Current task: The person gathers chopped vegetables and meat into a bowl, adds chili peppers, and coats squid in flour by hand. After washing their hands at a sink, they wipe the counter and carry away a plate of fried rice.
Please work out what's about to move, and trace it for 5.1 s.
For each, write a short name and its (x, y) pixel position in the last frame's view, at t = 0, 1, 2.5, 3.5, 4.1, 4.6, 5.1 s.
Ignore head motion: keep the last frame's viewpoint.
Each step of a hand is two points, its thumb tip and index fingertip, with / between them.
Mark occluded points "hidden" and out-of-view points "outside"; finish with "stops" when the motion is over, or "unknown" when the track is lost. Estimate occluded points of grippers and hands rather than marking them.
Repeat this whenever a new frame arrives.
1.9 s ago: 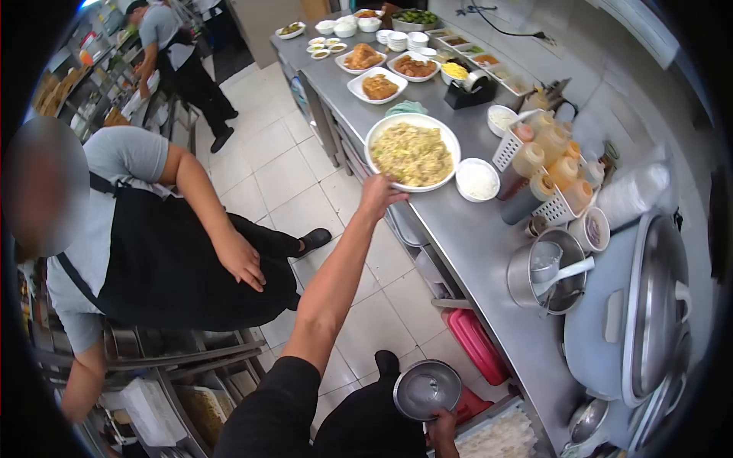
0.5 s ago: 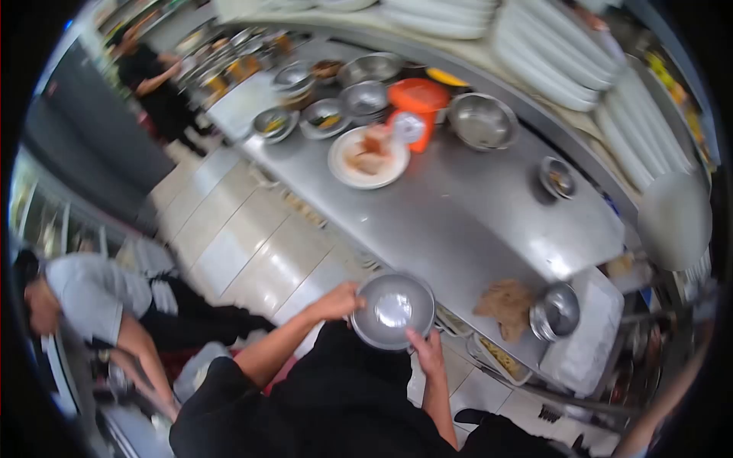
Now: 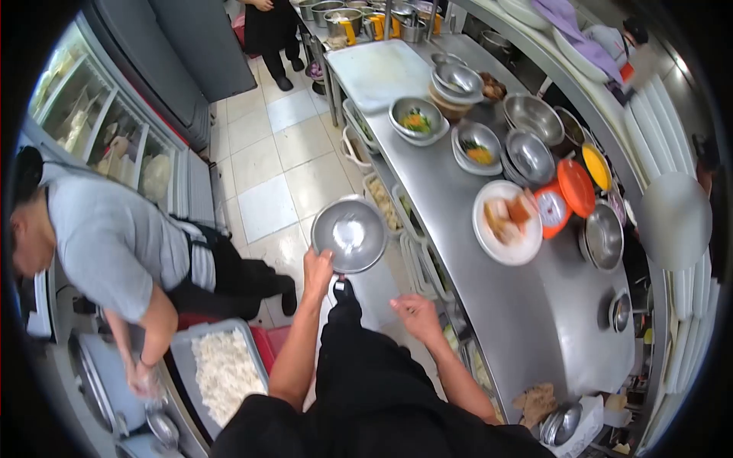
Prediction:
small steel bowl: (349, 236) (259, 179) outside (317, 7) (373, 150) (541, 306) (599, 298)
handful of chopped meat: hidden hidden outside outside (426, 114) (535, 306) (594, 303)
left hand: (329, 248)/(333, 245) (258, 201)/(264, 203) outside (312, 7)/(316, 9) (374, 146)/(365, 158) (535, 306)/(530, 309) (558, 320)/(555, 323)
right hand: (396, 302)/(395, 297) (303, 95)/(305, 93) outside (315, 0)/outside (370, 120)/(377, 127) (380, 398)/(380, 397) (502, 431)/(512, 441)

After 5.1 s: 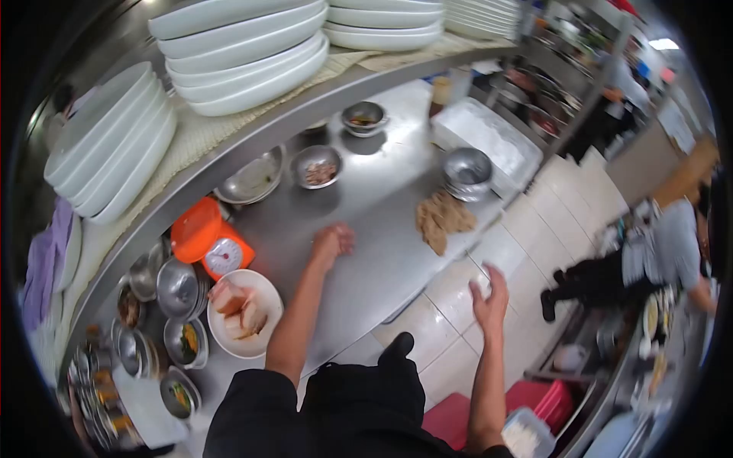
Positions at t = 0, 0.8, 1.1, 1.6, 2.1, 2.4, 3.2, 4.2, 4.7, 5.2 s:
small steel bowl: (467, 169) (402, 295) (315, 416) (281, 434) (227, 383) (223, 376) stops
small steel bowl: hidden hidden (254, 412) (256, 371) (266, 408) (274, 431) (279, 416) (287, 407) (291, 395) (300, 388)
handful of shredded lettuce: hidden hidden hidden hidden hidden hidden (257, 365) (286, 409) (302, 385) (309, 380)
left hand: (340, 224)/(346, 221) (353, 350)/(370, 354) (316, 430)/(317, 430) (286, 448)/(286, 449) (229, 414)/(227, 409) (285, 432)/(281, 429) (293, 417)/(292, 412) (303, 411)/(300, 405) (307, 399)/(306, 393) (313, 395)/(311, 388)
right hand: (474, 282)/(488, 263) (407, 308)/(420, 307) (319, 425)/(309, 421) (253, 357)/(249, 349) (266, 365)/(264, 359) (277, 404)/(275, 400) (260, 370)/(254, 366) (297, 409)/(288, 409) (296, 336)/(292, 331) (303, 350)/(296, 340)

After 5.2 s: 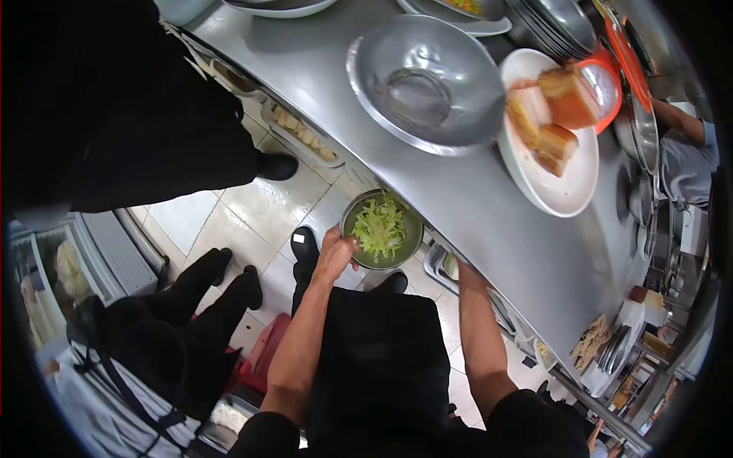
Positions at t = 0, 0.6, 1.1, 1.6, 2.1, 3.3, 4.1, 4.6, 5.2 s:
small steel bowl: (381, 229) (486, 362) (578, 317) (587, 303) (586, 303) (655, 311) (624, 292) stops
white square dish: hidden hidden hidden hidden hidden (672, 321) (628, 330) stops
handful of shredded lettuce: (379, 227) (501, 380) (574, 318) (583, 304) (585, 302) (653, 310) (621, 290) stops
left hand: (354, 240)/(360, 231) (467, 381)/(471, 374) (629, 316)/(616, 288) unknown
right hand: (438, 211)/(446, 194) (541, 397)/(543, 395) (591, 325)/(588, 318) (589, 323)/(585, 324) (592, 321)/(589, 319) (647, 333)/(643, 327) (630, 315)/(628, 309) (595, 369)/(600, 355) (595, 378)/(597, 372)

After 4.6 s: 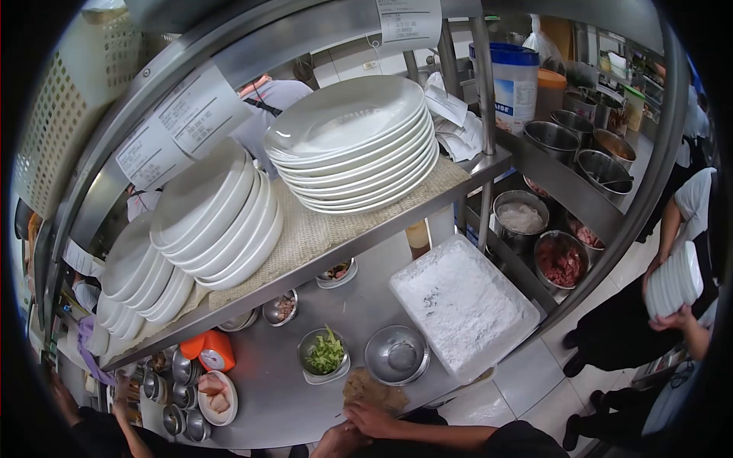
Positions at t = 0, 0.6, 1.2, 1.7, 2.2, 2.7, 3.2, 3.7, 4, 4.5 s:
small steel bowl: (322, 352) (322, 352) (322, 352) (324, 345) (327, 324) stops
white square dish: (325, 373) (325, 373) (325, 373) (330, 363) (330, 344) stops
bowl of greens and carrot on a white dish: (173, 419) (173, 419) (173, 419) (173, 419) (173, 419) (173, 419) (173, 419) (173, 419) (173, 419) (267, 392)
handful of shredded lettuce: (325, 353) (325, 353) (325, 353) (326, 346) (328, 325) stops
left hand: (360, 429)/(369, 422) (355, 420)/(368, 417) (303, 392)/(310, 392) (317, 364)/(326, 360) (322, 351)/(327, 348) (331, 363)/(328, 358) (323, 373)/(322, 368) (249, 331)/(251, 333) (325, 367)/(325, 365) (243, 401)/(242, 405)
right hand: (345, 418)/(341, 406) (347, 424)/(343, 419) (368, 417)/(357, 403) (375, 405)/(363, 393) (369, 413)/(364, 399) (356, 415)/(358, 399) (402, 326)/(401, 312) (422, 344)/(423, 337) (417, 352)/(420, 344) (330, 371)/(330, 363)

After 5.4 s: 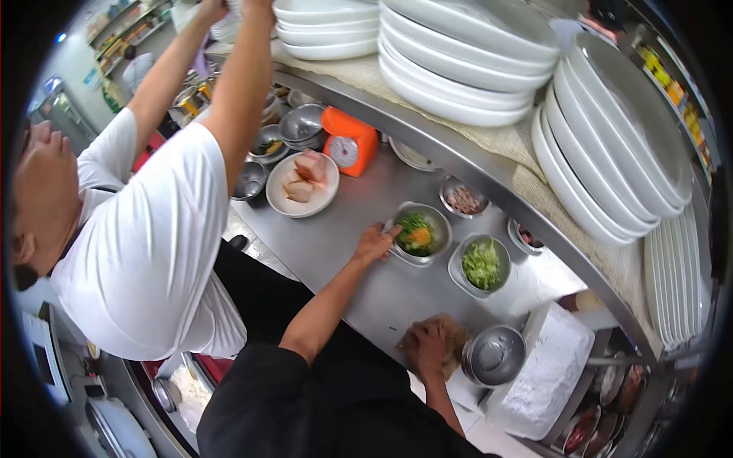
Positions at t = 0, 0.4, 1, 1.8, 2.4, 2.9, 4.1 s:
medium steel mixing bowl: (302, 124) (287, 132) (286, 118) (416, 328) stops
left hand: (387, 225)/(382, 226) (296, 134)/(293, 139) (269, 111)/(258, 115) (386, 312)/(380, 313) unknown
right hand: (408, 338)/(412, 328) (413, 332)/(419, 326) (567, 330)/(588, 319) (624, 303)/(649, 284) (559, 383)/(576, 376) (557, 393)/(572, 388) (539, 380)/(544, 375)

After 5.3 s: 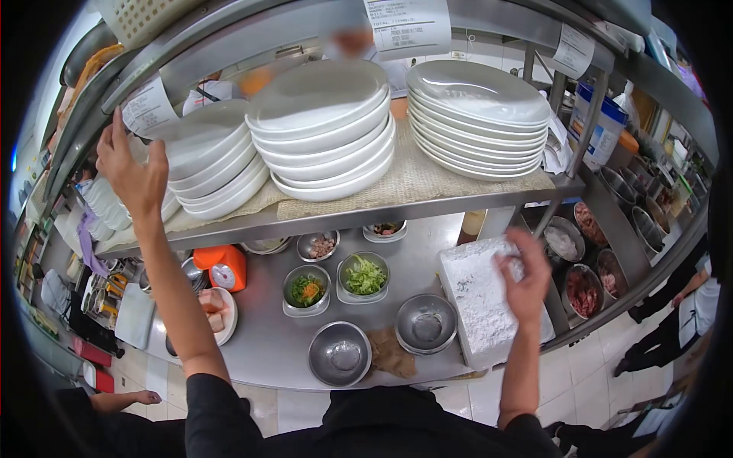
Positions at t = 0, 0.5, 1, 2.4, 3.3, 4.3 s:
brown cloth: (391, 353) (391, 353) (391, 353) (380, 349) (376, 351) (358, 358)
medium steel mixing bowl: (339, 354) (339, 354) (339, 354) (333, 354) (298, 387) (259, 401)
paper order ticket: (409, 23) (409, 23) (372, 29) (366, 28) (366, 28) hidden
paper order ticket: (573, 50) (572, 56) (448, 37) (451, 25) (451, 25) hidden
left hand: (145, 136)/(119, 103) (388, 24)/(392, 31) (373, 24)/(375, 40) (323, 374)/(322, 370) (300, 403)/(293, 392) (276, 419)/(272, 412)
right hand: (499, 255)/(510, 234) (583, 49)/(577, 54) (471, 19)/(482, 33) (384, 381)/(373, 367) (368, 359)/(371, 350) (334, 381)/(332, 368)

